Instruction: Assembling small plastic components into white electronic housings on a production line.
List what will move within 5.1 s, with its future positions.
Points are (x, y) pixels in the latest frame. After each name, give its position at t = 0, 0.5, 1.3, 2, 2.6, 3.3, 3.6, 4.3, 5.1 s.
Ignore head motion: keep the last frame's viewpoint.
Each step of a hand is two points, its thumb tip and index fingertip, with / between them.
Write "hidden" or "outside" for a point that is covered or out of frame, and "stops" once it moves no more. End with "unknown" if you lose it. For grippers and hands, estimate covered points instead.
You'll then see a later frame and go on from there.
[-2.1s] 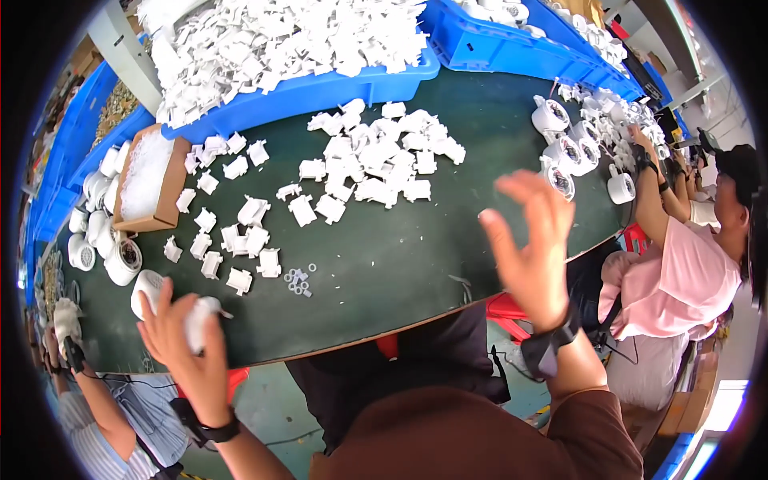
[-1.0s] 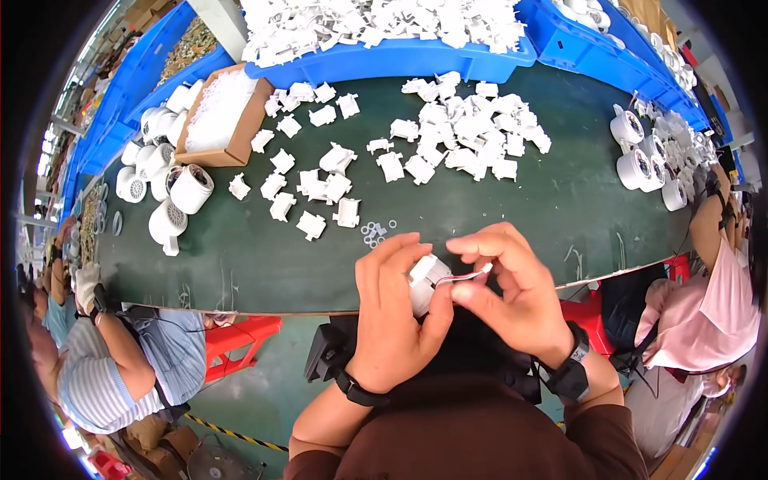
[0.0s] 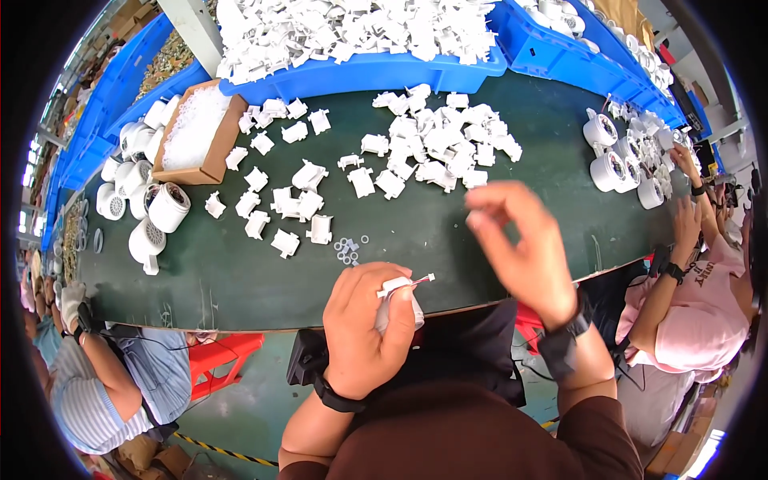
white round housing with wire: (400, 310) (402, 315) (375, 299) (355, 314) (365, 316) (374, 318) (375, 319) (165, 238) (163, 253)
white round housing with wire: (607, 172) (607, 172) (607, 172) (607, 172) (607, 172) (607, 172) (607, 172) (597, 176) (532, 243)
white round housing with wire: (600, 131) (600, 131) (600, 131) (600, 131) (600, 131) (600, 131) (600, 131) (596, 134) (522, 173)
white round housing with wire: (628, 175) (628, 175) (628, 175) (628, 175) (628, 175) (628, 175) (628, 175) (608, 193) (573, 221)
small white plastic clip: (475, 179) (435, 255) (392, 293) (349, 303) (377, 300) hidden hidden hidden hidden
small translucent ring washer: hidden hidden hidden hidden (395, 260) (389, 292) hidden hidden hidden
left hand: (402, 289)/(401, 281) (408, 297)/(410, 286) (377, 301)/(381, 264) (363, 308)/(352, 286) (379, 307)/(368, 288) (386, 304)/(377, 293) (390, 307)/(379, 298) (166, 225)/(140, 209) (336, 319)/(315, 284)
right hand: (473, 228)/(467, 206) (447, 263)/(435, 232) (402, 312)/(388, 271) (397, 289)/(379, 267) (401, 264)/(393, 258) (399, 293)/(388, 281) (400, 291)/(386, 284) (598, 133)/(604, 117) (519, 267)/(555, 214)

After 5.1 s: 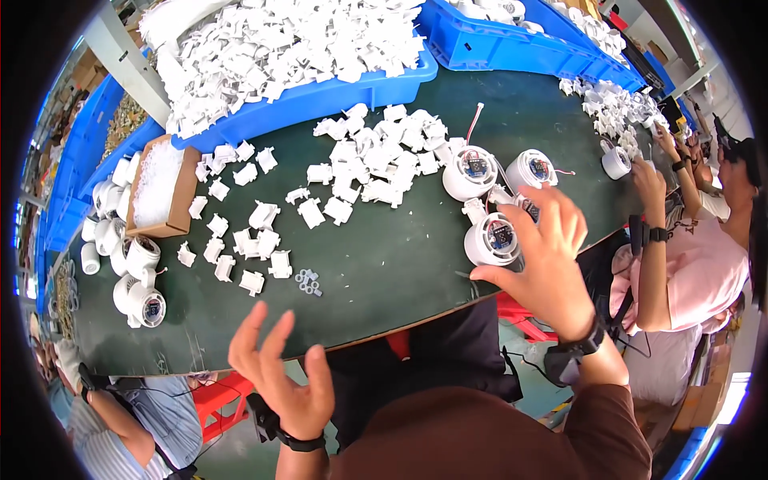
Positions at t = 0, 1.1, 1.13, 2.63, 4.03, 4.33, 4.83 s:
white round housing with wire: (492, 240) (354, 332) (353, 333) (333, 348) (307, 347) (311, 331) (320, 331)
small white plastic clip: hidden hidden hidden (378, 283) (391, 314) (360, 317) (352, 320)
left hand: (309, 346)/(283, 317) (383, 320)/(377, 299) (379, 319)/(376, 300) (362, 323)/(366, 313) (329, 323)/(333, 310) (337, 326)/(330, 291) (352, 335)/(343, 301)
right hand: (482, 266)/(509, 208) (403, 315)/(399, 303) (406, 314)/(400, 303) (385, 310)/(381, 303) (398, 335)/(373, 301) (372, 336)/(346, 299) (358, 339)/(348, 304)

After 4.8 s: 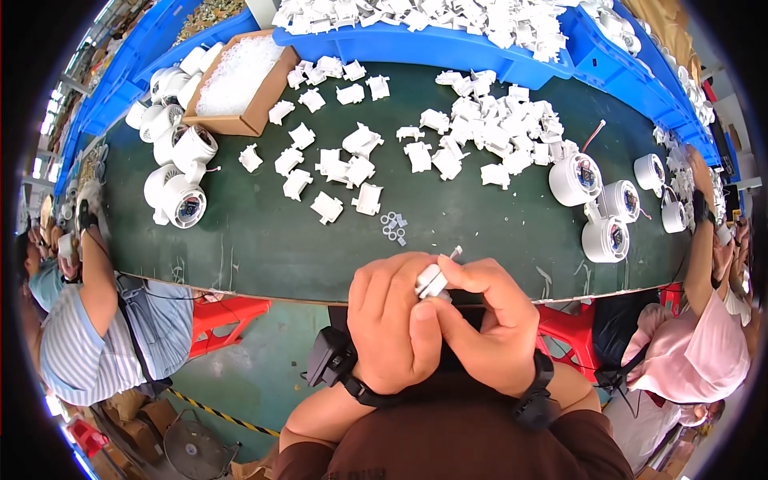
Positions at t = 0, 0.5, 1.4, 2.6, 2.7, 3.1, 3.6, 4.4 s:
white round housing with wire: (432, 288) (373, 310) (427, 297) (235, 248) (204, 230) (207, 206) stops
white round housing with wire: (576, 179) (576, 179) (576, 179) (576, 179) (576, 177) (515, 247) (443, 291) (429, 302)
small white plastic clip: (434, 283) (365, 292) (433, 283) hidden hidden hidden hidden hidden
left hand: (433, 299)/(429, 260) (382, 299)/(374, 276) (434, 290)/(436, 264) (242, 250)/(212, 225) (225, 236)/(170, 213) (378, 299)/(353, 241) (449, 291)/(449, 253) (435, 283)/(436, 276)
right hand: (430, 305)/(438, 265) (444, 275)/(434, 232) (454, 290)/(442, 275) (558, 197)/(598, 162) (560, 195)/(596, 157) (498, 281)/(532, 222) (475, 301)/(473, 276) (478, 260)/(473, 244)

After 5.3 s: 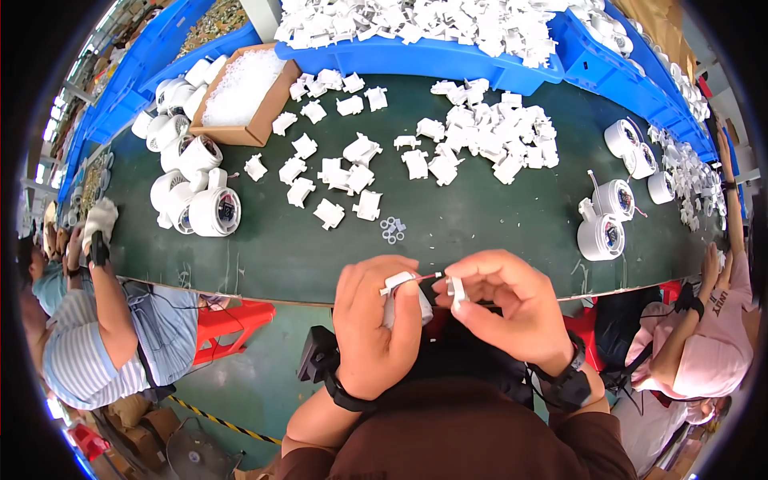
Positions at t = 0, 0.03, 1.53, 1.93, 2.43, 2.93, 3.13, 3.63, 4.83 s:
white round housing with wire: (407, 304) (402, 303) (353, 296) (412, 300) (412, 305) (403, 311) (393, 310) (217, 206) (174, 204)
white round housing with wire: (600, 236) (600, 236) (600, 236) (600, 236) (600, 236) (600, 236) (600, 236) (600, 238) (417, 297)
small white plastic clip: (456, 292) (451, 297) (368, 274) (424, 286) hidden hidden hidden hidden hidden
small translucent ring washer: hidden hidden (398, 240) (431, 281) hidden hidden hidden hidden hidden
left hand: (415, 288)/(424, 284) (409, 285)/(417, 277) (371, 283)/(358, 263) (417, 298)/(418, 274) (417, 296)/(421, 273) (422, 293)/(418, 279) (410, 294)/(405, 282) (234, 205)/(223, 189) (421, 298)/(414, 258)
right hand: (454, 305)/(444, 268) (453, 313)/(442, 275) (417, 241)/(414, 237) (453, 287)/(439, 272) (434, 287)/(424, 276) (429, 281)/(423, 271) (426, 275)/(417, 271) (612, 229)/(630, 201) (443, 306)/(439, 262)

